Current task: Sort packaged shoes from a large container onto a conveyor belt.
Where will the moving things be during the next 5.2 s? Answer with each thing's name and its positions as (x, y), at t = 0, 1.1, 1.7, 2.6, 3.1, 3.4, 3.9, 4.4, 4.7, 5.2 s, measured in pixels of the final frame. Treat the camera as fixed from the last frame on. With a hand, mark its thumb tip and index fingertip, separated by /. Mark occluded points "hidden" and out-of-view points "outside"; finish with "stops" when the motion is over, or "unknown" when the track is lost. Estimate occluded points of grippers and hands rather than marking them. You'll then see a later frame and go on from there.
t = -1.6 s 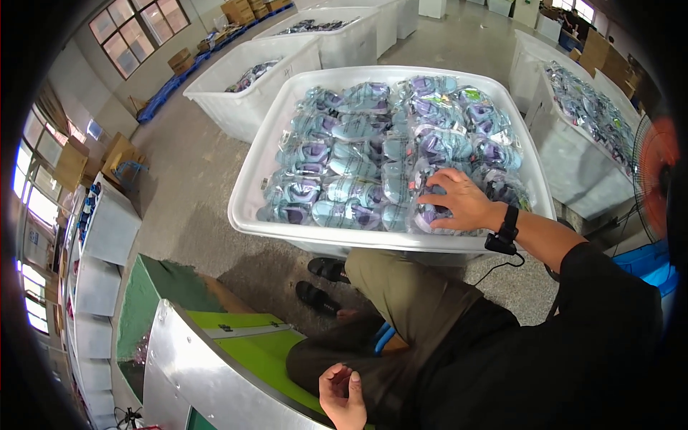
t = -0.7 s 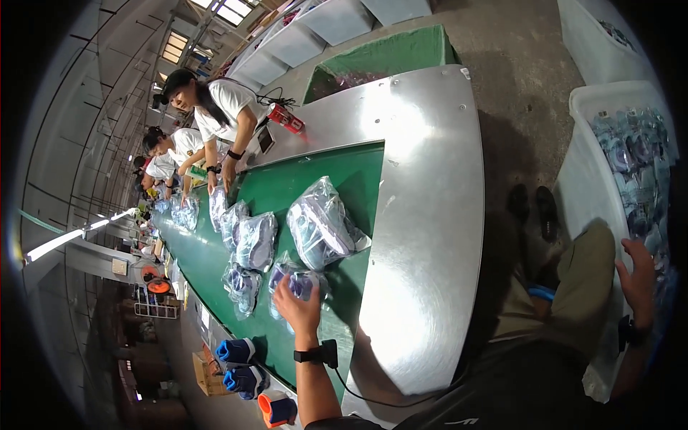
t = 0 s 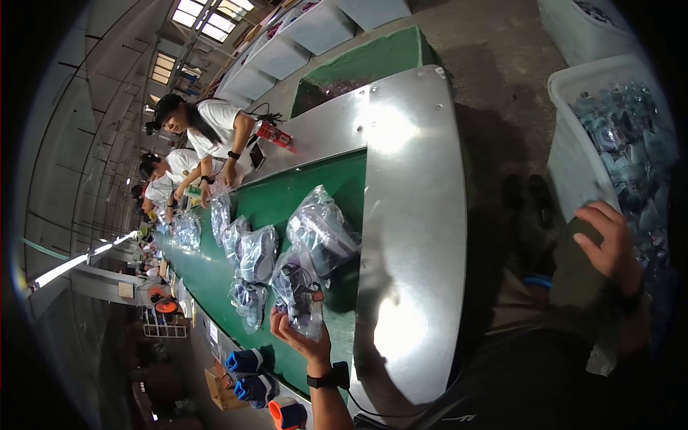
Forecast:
bagged pair of blue and purple shoes: (297, 292) (646, 173) (633, 196) (633, 190) (631, 203) stops
bagged pair of blue and purple shoes: (323, 231) (323, 231) (323, 231) (336, 231) (362, 253) (363, 255) (469, 209) (613, 179) (661, 138) (634, 180)
left hand: (312, 316)/(289, 313) (515, 272)/(514, 252) (522, 261)/(523, 247) (319, 242)/(328, 245) (349, 276)/(320, 263) (323, 274)/(321, 261) (407, 220)/(425, 214) (510, 234)/(526, 230) (500, 229)/(512, 227) (514, 233)/(519, 225)
right hand: (585, 237)/(583, 212) (642, 215)/(651, 183) (628, 206)/(635, 183) (630, 210)/(634, 183) (625, 209)/(627, 176) (614, 212)/(615, 175) (574, 216)/(568, 159) (635, 203)/(648, 138) unknown

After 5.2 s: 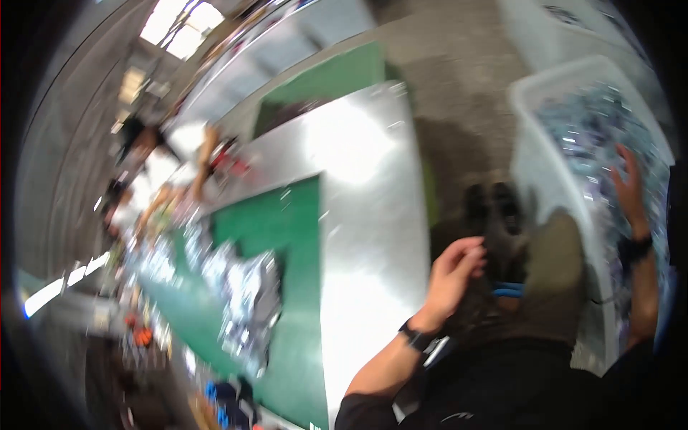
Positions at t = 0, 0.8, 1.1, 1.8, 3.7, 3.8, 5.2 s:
bagged pair of blue and purple shoes: (602, 177) hidden hidden hidden hidden hidden (622, 201)
bagged pair of blue and purple shoes: (254, 288) (258, 293) (289, 265) (362, 244) hidden hidden (635, 185)
bagged pair of blue and purple shoes: (245, 342) (245, 342) (245, 342) (245, 342) (245, 342) (245, 342) (578, 251)
left hand: (475, 250)/(481, 240) (240, 296)/(235, 302) (282, 289)/(277, 287) (353, 269)/(318, 251) (358, 339)/(344, 325) (334, 346)/(315, 332) (507, 307)/(517, 287)
right hand: (617, 168)/(619, 146) (548, 191)/(547, 176) (552, 197)/(551, 185) (549, 199)/(549, 186) (549, 217)/(544, 197) (547, 219)/(542, 199) (626, 271)/(626, 248)

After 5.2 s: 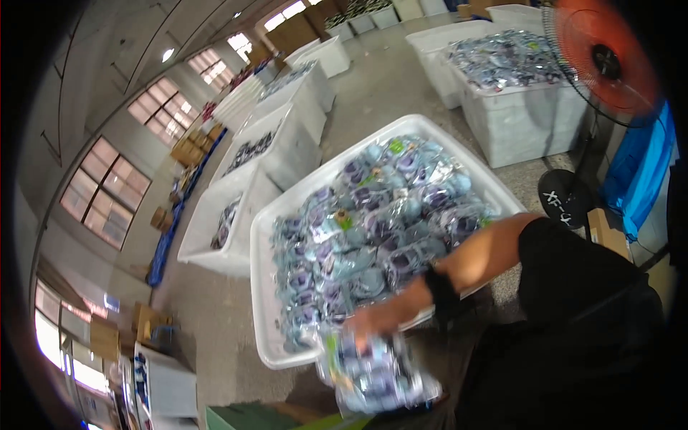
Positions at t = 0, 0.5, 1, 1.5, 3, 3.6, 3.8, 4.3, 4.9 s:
bagged pair of blue and purple shoes: (376, 371) (328, 226) stops
bagged pair of blue and purple shoes: hidden hidden hidden hidden outside (288, 308) (275, 203) (309, 198) (309, 198)
right hand: (386, 340)/(366, 342) (442, 93)/(440, 105) (392, 323)/(381, 320) (396, 351)/(379, 355) outside (319, 301)/(283, 282) (297, 209)/(274, 188) (329, 272)/(317, 262) (325, 234)/(319, 227)

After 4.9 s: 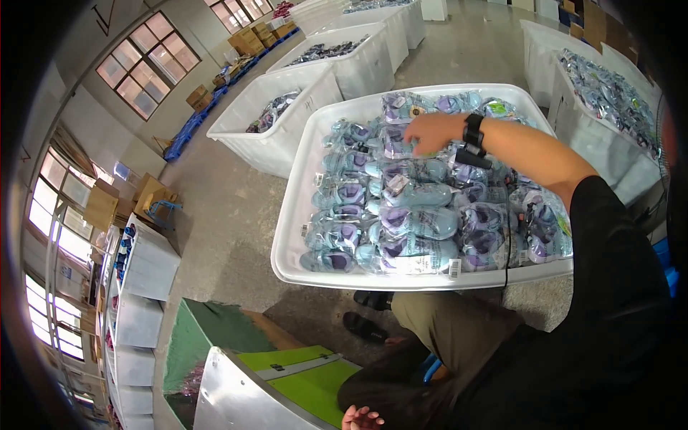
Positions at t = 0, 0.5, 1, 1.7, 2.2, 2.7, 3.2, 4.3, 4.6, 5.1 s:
bagged pair of blue and purple shoes: outside outside outside outside outside outside outside (345, 111) (350, 127) (350, 127)
left hand: (349, 424)/(353, 406) (351, 420)/(354, 412) (354, 419)/(356, 407) outside outside outside outside outside stops
right hand: (416, 153)/(409, 142) (412, 132)/(409, 129) (427, 135)/(422, 129) (380, 299)/(359, 296) (354, 390)/(334, 389) (365, 393)/(346, 390) (354, 404)/(302, 414) (372, 123)/(361, 101) (378, 171)/(375, 153) (360, 266)/(347, 250)

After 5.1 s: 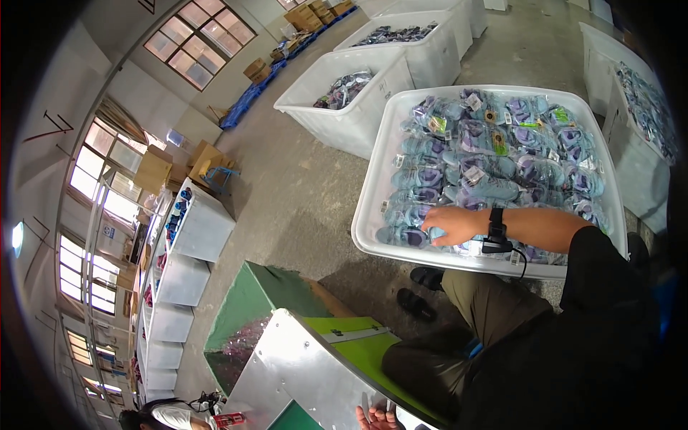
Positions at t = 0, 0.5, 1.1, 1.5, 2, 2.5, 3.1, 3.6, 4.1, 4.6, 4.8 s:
left hand: (362, 421)/(361, 405) (359, 421)/(358, 407) (336, 417)/(338, 400) (323, 419)/(328, 400) (359, 424)/(355, 409) (357, 424)/(357, 415) outside outside outside outside outside
right hand: (435, 244)/(425, 228) (451, 150)/(455, 144) (451, 130)/(459, 115) (441, 150)/(438, 136) (446, 172)/(441, 157) (440, 265)/(421, 256) (443, 260)/(431, 255) (442, 258)/(433, 254) (442, 262)/(433, 258) (437, 266)/(425, 259) (424, 313)/(401, 295)

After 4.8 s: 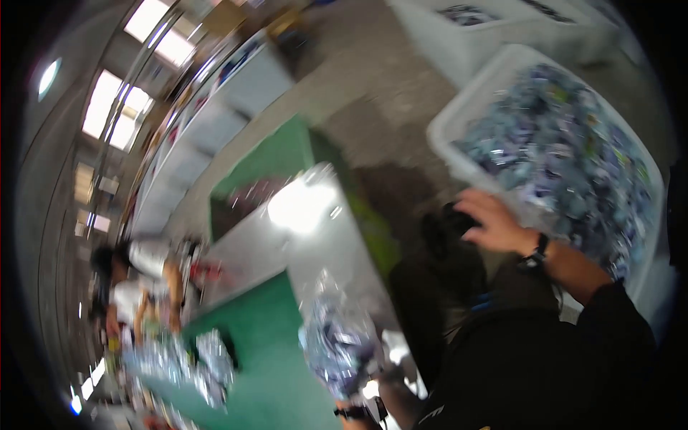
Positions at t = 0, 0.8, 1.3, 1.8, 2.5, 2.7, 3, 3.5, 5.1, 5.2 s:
bagged pair of blue and purple shoes: (339, 342) (518, 111) (539, 103) hidden hidden hidden hidden hidden hidden hidden
left hand: (334, 370)/(343, 353) (364, 314)/(376, 309) (354, 328)/(356, 319) (369, 322)/(368, 310) (342, 326)/(347, 310) stops
right hand: (470, 238)/(460, 207) (529, 121)/(531, 84) (520, 174)/(520, 156) (493, 191)/(486, 161) stops

